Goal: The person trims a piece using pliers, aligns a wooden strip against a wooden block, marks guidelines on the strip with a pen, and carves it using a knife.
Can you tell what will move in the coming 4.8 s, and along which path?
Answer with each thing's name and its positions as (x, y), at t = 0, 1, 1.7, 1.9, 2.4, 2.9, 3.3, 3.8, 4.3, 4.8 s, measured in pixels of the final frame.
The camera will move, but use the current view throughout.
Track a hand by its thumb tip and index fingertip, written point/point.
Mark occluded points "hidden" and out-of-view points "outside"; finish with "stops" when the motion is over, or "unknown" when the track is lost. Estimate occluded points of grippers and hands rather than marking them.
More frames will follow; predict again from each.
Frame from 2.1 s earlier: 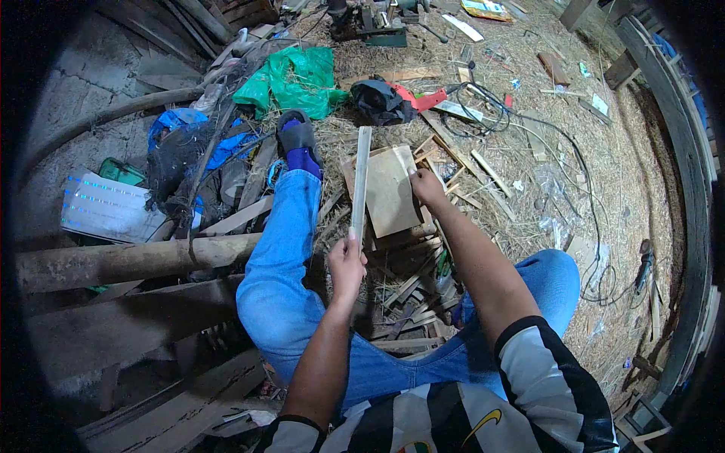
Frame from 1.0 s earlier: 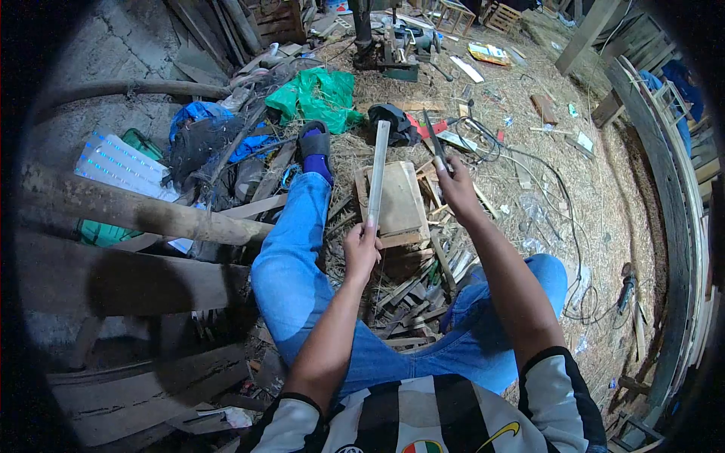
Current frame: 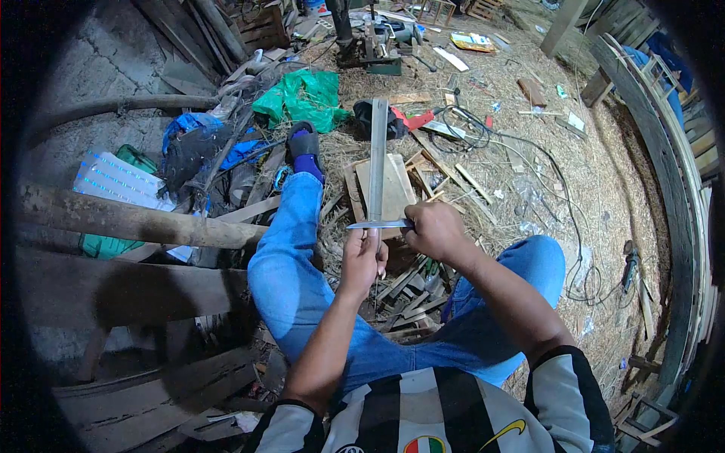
long wooden strip: (377, 176) (387, 175) (387, 176) (391, 177) (390, 179) (385, 181) (387, 183) (393, 184) (388, 184) (395, 178)
left hand: (375, 228)/(383, 235) (390, 237)/(398, 247) (391, 238)/(399, 251) (393, 239)/(401, 252) (393, 236)/(400, 248) (386, 233)/(401, 241) (381, 235)/(399, 247) (384, 234)/(398, 256) (383, 232)/(398, 249) (397, 235)/(405, 239)
right hand: (409, 232)/(415, 223) (397, 240)/(414, 227) (399, 241)/(415, 229) (406, 232)/(416, 226) (407, 231)/(411, 226) (407, 235)/(418, 225) (406, 234)/(415, 226) (410, 227)/(415, 225) (405, 244)/(406, 240) (407, 232)/(419, 224)

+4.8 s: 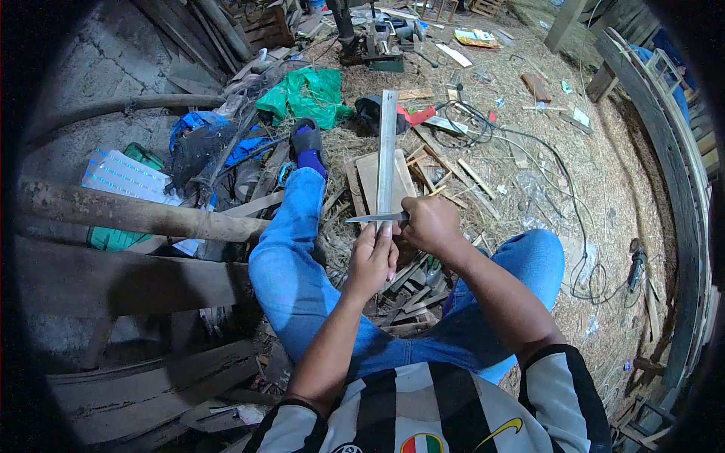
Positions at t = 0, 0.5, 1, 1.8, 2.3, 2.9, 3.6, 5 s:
long wooden strip: (386, 170) (390, 170) (391, 174) (384, 181) (389, 182) (391, 181) (385, 186) (385, 183)
left hand: (388, 226)/(397, 230) (389, 227)/(397, 234) (392, 231)/(401, 238) (370, 226)/(391, 246) (374, 227)/(391, 249) (372, 225)/(390, 249) (373, 230)/(391, 248) (375, 229)/(382, 237)

